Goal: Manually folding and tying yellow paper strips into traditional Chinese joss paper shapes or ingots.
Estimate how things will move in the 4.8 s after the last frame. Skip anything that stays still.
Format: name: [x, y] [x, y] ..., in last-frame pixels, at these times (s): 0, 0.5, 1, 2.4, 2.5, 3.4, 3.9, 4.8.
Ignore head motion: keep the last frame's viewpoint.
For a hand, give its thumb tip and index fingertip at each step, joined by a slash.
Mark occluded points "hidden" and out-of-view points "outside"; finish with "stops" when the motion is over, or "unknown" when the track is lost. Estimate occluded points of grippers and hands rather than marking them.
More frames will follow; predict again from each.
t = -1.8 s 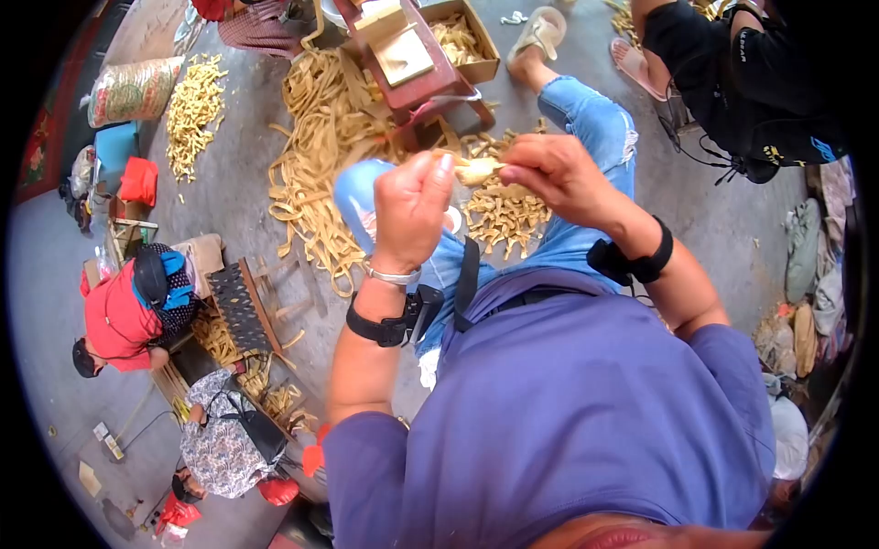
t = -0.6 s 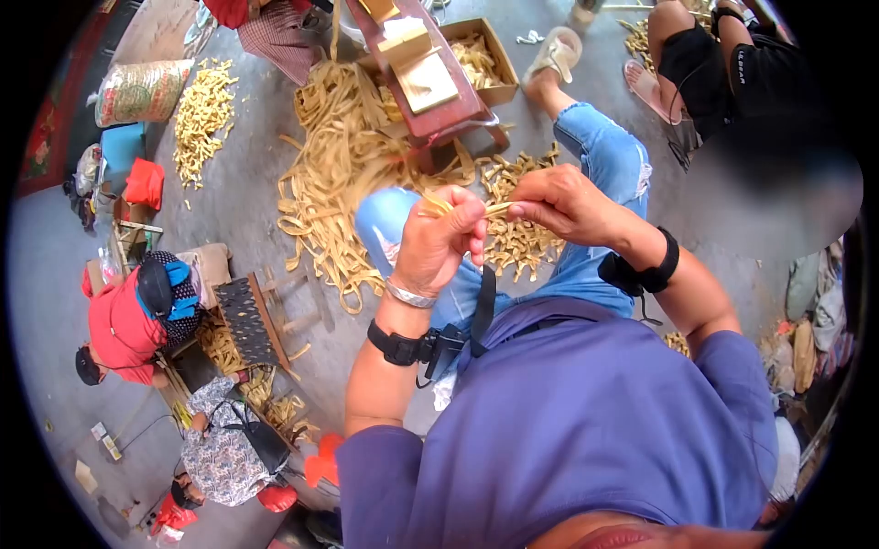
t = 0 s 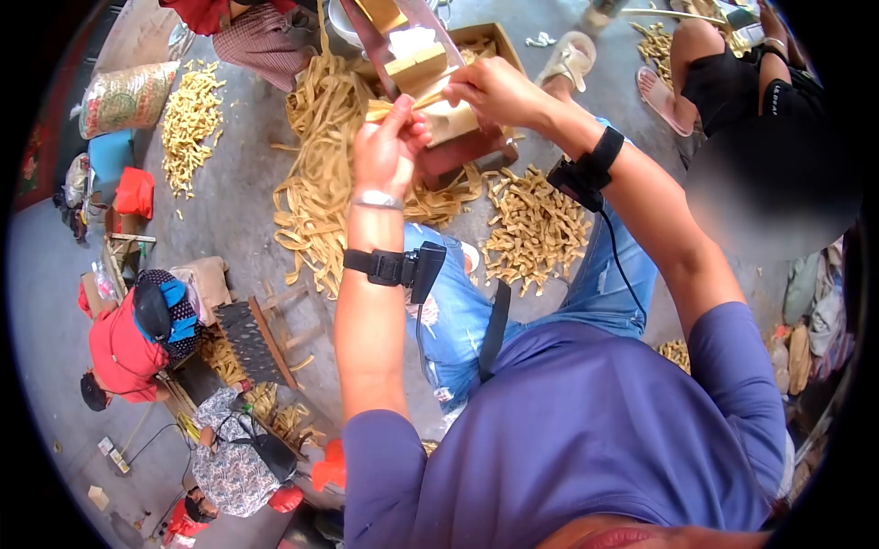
yellow paper strip: [423, 102] [499, 79] [587, 229] [617, 304] [623, 305] [597, 310] [593, 305] [591, 312]
left hand: [400, 99]/[412, 103] [496, 158]/[508, 176] [571, 212]/[576, 209] [615, 306]/[611, 303] [613, 303]/[608, 304] [592, 315]/[577, 312] [564, 303]/[549, 292] [570, 281]/[573, 301]
right hand: [447, 92]/[456, 98] [508, 85]/[487, 88] [617, 247]/[613, 236] [618, 310]/[614, 301] [621, 317]/[618, 308] [611, 319]/[593, 289] [613, 312]/[602, 301] [577, 313]/[592, 302]

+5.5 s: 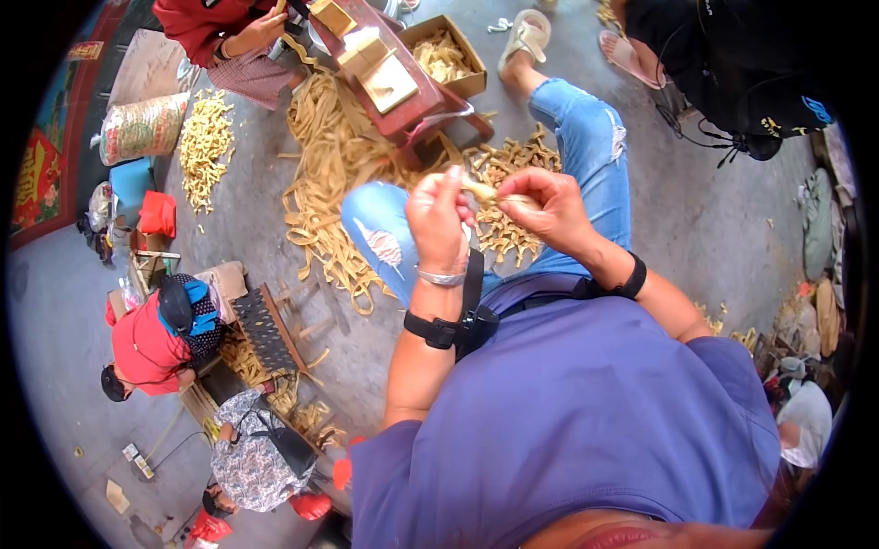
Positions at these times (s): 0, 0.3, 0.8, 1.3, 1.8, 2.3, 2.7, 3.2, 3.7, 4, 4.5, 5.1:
yellow paper strip: [482, 191] [484, 191] [482, 186] [484, 195] [470, 159] [403, 106] [375, 78] [402, 41] [467, 108] [490, 142] [536, 158] [546, 186]
left hand: [457, 167]/[461, 188] [450, 164]/[457, 185] [510, 199]/[500, 180] [508, 203]/[499, 189] [457, 146]/[467, 153] [387, 108]/[393, 108] [363, 87]/[364, 86] [368, 92]/[378, 99] [469, 108]/[485, 106] [501, 124]/[506, 125] [539, 170]/[530, 144] [521, 182]/[520, 173]
right hand: [502, 213]/[502, 191] [504, 200]/[504, 188] [508, 191]/[511, 209] [513, 193]/[514, 219] [483, 159]/[489, 166] [413, 102]/[413, 99] [390, 66]/[393, 66] [406, 41]/[408, 46] [493, 116]/[482, 118] [533, 159]/[532, 149] [550, 129]/[547, 132] [565, 189]/[558, 196]

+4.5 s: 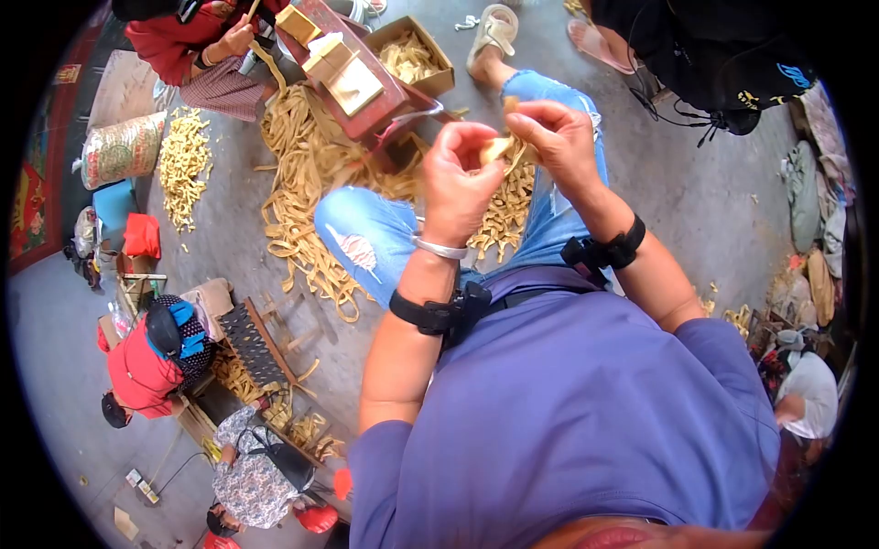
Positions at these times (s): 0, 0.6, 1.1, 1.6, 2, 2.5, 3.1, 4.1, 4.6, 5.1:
yellow paper strip: [500, 145] [511, 173] [490, 173] [483, 161] [464, 171] [421, 174] [336, 77] [386, 130] [399, 136] [376, 112]
left hand: [503, 158]/[493, 132] [485, 171]/[483, 162] [468, 176]/[457, 178] [418, 182]/[404, 164] [442, 182]/[437, 185] [409, 180]/[401, 182] [328, 89]/[329, 88] [365, 133]/[357, 120] [402, 140]/[393, 132] [359, 117]/[364, 123]
right hand: [512, 115]/[510, 119] [531, 173]/[525, 183] [511, 187]/[499, 175] [523, 158]/[518, 151] [496, 153]/[490, 148] [439, 175]/[419, 165] [348, 67]/[349, 67] [393, 154]/[380, 101] [420, 122]/[407, 125] [388, 97]/[387, 90]

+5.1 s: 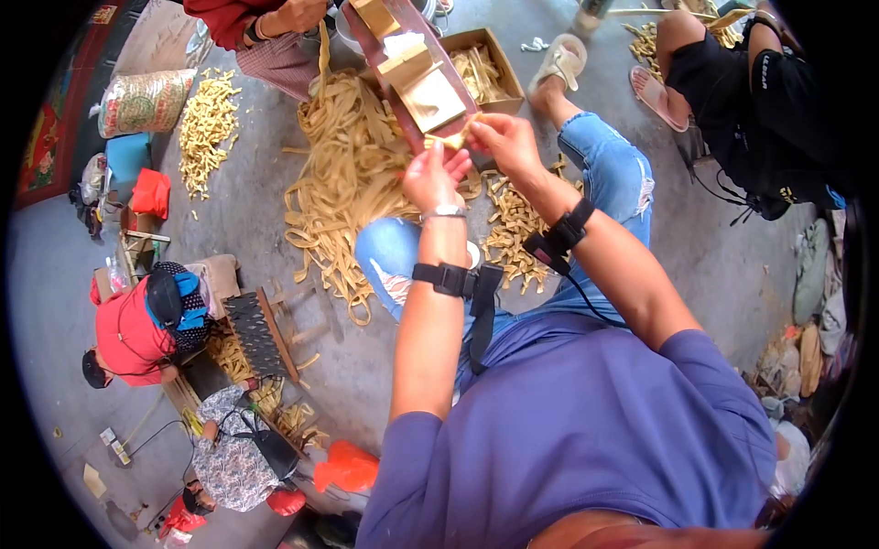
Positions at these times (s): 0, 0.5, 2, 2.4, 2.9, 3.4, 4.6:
yellow paper strip: [455, 139] [459, 131] [477, 71] [492, 162] hidden hidden hidden
yellow paper strip: hidden hidden hidden hidden hidden [408, 280] [249, 260]
left hand: [436, 140]/[438, 147] [437, 139]/[442, 144] [420, 104]/[415, 105] [487, 162]/[483, 161] [295, 237]/[295, 231] [399, 284]/[399, 283] [273, 271]/[273, 272]
right hand: [471, 127]/[470, 116] [474, 128]/[475, 133] [489, 53]/[470, 57] [529, 149]/[520, 127] [495, 47]/[485, 31] [533, 58]/[531, 55] [300, 266]/[268, 229]

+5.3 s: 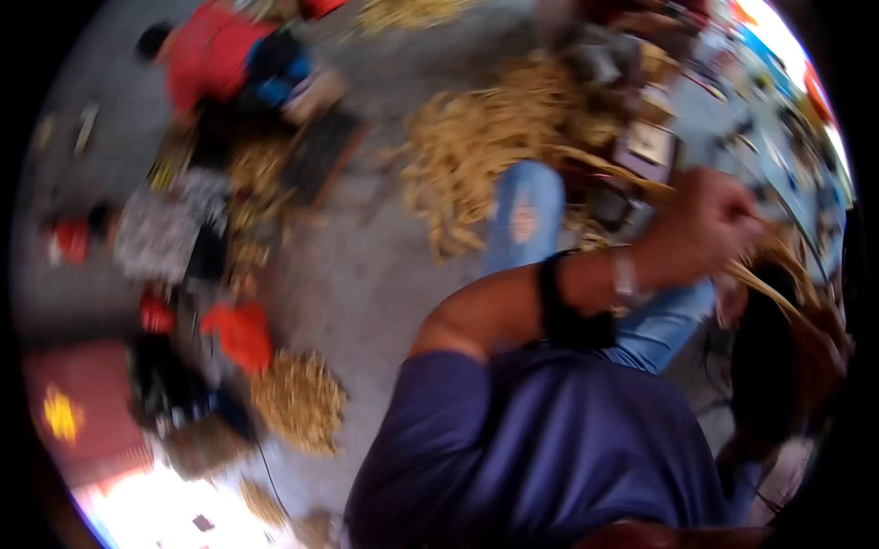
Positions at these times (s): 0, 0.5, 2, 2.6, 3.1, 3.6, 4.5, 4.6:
yellow paper strip: [753, 268] [700, 244] [698, 267] [717, 282] [712, 260] [701, 270] [705, 245] [701, 241]
left hand: [752, 224]/[744, 227] [701, 238]/[703, 213] [698, 209]/[696, 214] [721, 273]/[723, 271] [711, 264]/[725, 241] [703, 266]/[706, 253] [717, 225]/[712, 213] [712, 260]/[713, 242]
right hand: [756, 291]/[761, 273] [700, 260]/[709, 252] [708, 295]/[716, 281] [722, 300]/[730, 295] [713, 275]/[713, 280] [702, 268]/[707, 268] stops

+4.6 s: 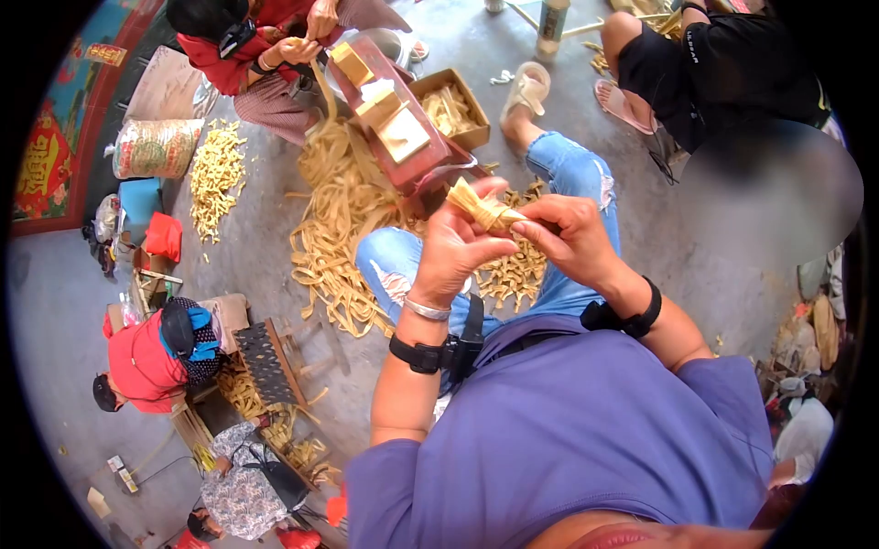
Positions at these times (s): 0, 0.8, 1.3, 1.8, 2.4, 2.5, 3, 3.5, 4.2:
yellow paper strip: [488, 211] [491, 242] [477, 270] [443, 185] [395, 127] [389, 124] [389, 129] [413, 99] [470, 178]
left hand: [510, 222]/[501, 195] [459, 219]/[479, 206] [453, 276]/[446, 266] [443, 198]/[435, 191] [380, 131]/[385, 131] [380, 128]/[382, 124] [386, 134]/[383, 138] [424, 152]/[427, 155] [467, 203]/[464, 192]
right hand: [519, 227]/[521, 220] [510, 263]/[509, 252] [496, 269]/[501, 282] [460, 183]/[457, 176] [402, 122]/[406, 118] [400, 116]/[401, 112] [399, 119]/[401, 115] [408, 94]/[406, 98] [475, 160]/[468, 156]

